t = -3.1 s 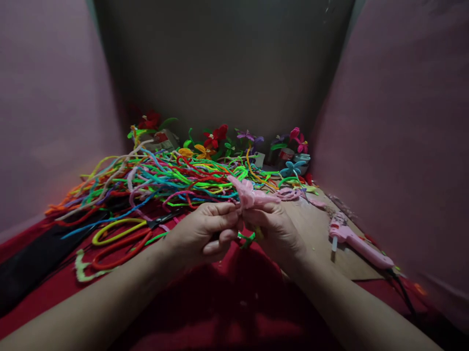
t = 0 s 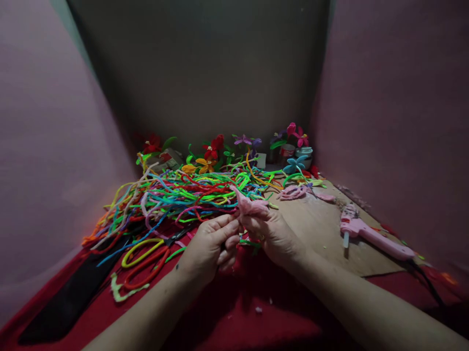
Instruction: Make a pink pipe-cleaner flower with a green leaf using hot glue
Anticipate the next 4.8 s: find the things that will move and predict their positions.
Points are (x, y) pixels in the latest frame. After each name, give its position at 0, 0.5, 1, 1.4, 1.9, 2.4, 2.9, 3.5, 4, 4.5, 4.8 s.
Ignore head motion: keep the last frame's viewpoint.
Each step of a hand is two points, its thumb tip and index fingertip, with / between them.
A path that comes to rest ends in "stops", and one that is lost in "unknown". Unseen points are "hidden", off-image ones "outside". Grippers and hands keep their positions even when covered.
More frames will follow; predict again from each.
pink pipe-cleaner flower: (250, 206) (250, 203) (250, 198) (242, 206) (251, 206) (257, 204) (259, 199) (257, 194) (268, 183) (259, 192) (257, 190)
left hand: (241, 220)/(240, 229) (241, 220)/(245, 236) (205, 205)/(207, 235) (245, 219)/(236, 230) (268, 223)/(250, 233) (249, 202)/(240, 215) (256, 222)/(261, 215) (272, 223)/(261, 202) (253, 212)/(243, 203) (248, 214)/(252, 220) (254, 204)/(251, 215)

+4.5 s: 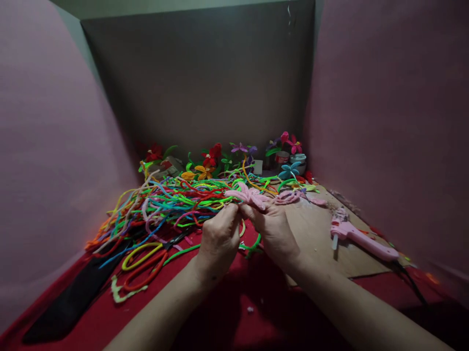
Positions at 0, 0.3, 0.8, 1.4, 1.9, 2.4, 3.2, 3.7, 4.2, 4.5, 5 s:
pink pipe-cleaner flower: (249, 197) (247, 195) (249, 195) (257, 197) (246, 208) (241, 211) (249, 200) (245, 198) (245, 207) (239, 213) (239, 211)
left hand: (240, 217)/(244, 223) (244, 208)/(242, 218) (246, 209)/(244, 221) (233, 207)/(229, 195) (230, 214)/(238, 216) (230, 217)/(236, 214) (243, 221)/(243, 229) (239, 212)/(238, 224) (223, 203)/(226, 211) (228, 211)/(222, 231) (228, 211)/(228, 229)
right hand: (241, 207)/(237, 204) (241, 209)/(238, 204) (246, 208)/(242, 208) (254, 211)/(251, 205) (245, 226)/(239, 224) (240, 228)/(238, 229) (243, 210)/(245, 207) (241, 213)/(237, 211) (246, 217)/(241, 223) (242, 222)/(234, 222) (243, 220)/(236, 218)

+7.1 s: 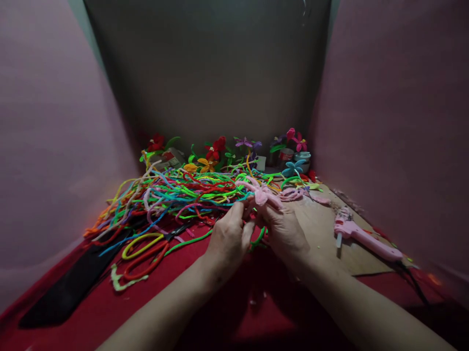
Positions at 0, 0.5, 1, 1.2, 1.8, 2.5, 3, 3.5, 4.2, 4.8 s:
pink pipe-cleaner flower: (262, 195) (255, 195) (244, 190) (237, 183) (240, 192) (240, 195) (251, 192) (248, 196) (233, 185) (246, 197)
left hand: (257, 219)/(255, 210) (246, 214)/(254, 213) (239, 206)/(245, 204) (232, 201)/(237, 199) (244, 204)/(238, 213) (241, 211)/(240, 213) (245, 203)/(246, 212) (244, 207)/(239, 221) (227, 202)/(225, 212) (238, 213)/(243, 222)
right hand: (257, 198)/(248, 197) (248, 205)/(242, 206) (240, 196)/(233, 200) (232, 193)/(227, 197) (238, 202)/(229, 203) (240, 207)/(229, 207) (248, 201)/(241, 200) (245, 208)/(239, 206) (229, 202)/(226, 200) (239, 206)/(232, 200)

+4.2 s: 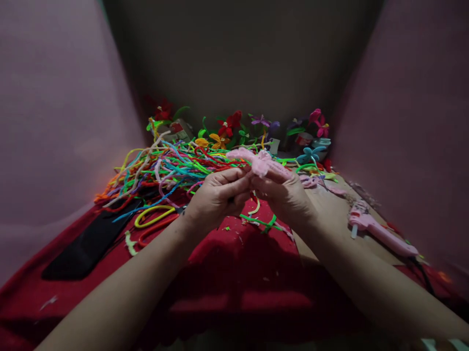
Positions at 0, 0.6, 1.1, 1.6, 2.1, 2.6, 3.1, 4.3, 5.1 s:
pink pipe-cleaner flower: (260, 163) (272, 178) (303, 157) (318, 153) (292, 154) (263, 179) (261, 179) (260, 181) (263, 183)
long green pipe cleaner: (245, 217) (245, 217) (232, 218) (227, 152) (238, 151) hidden hidden hidden hidden
left hand: (253, 180)/(249, 190) (262, 193)/(267, 203) (221, 215)/(220, 220) (214, 152)/(212, 154) (231, 150)/(230, 150) (256, 196)/(258, 193) (246, 198)/(254, 198) (258, 192)/(250, 208) (257, 198)/(258, 204)
right hand: (254, 181)/(250, 178) (264, 186)/(253, 179) (298, 164)/(286, 167) (314, 165)/(305, 165) (290, 168)/(284, 164) (258, 186)/(256, 183) (252, 189)/(249, 177) (253, 192)/(246, 187) (258, 188)/(251, 176)

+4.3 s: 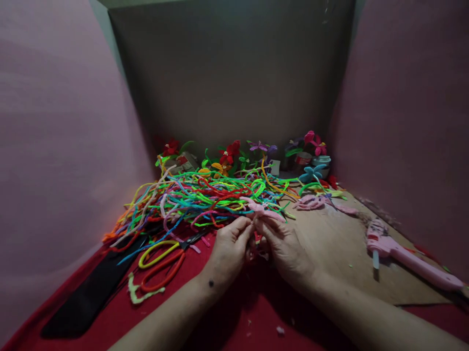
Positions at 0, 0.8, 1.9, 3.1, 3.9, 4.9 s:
left hand: (261, 224)/(255, 242) (261, 230)/(263, 236) (256, 224)/(256, 232) (257, 222)/(257, 229) (252, 235)/(255, 240) (256, 225)/(263, 226)
right hand: (256, 224)/(249, 218) (261, 219)/(253, 206) unknown

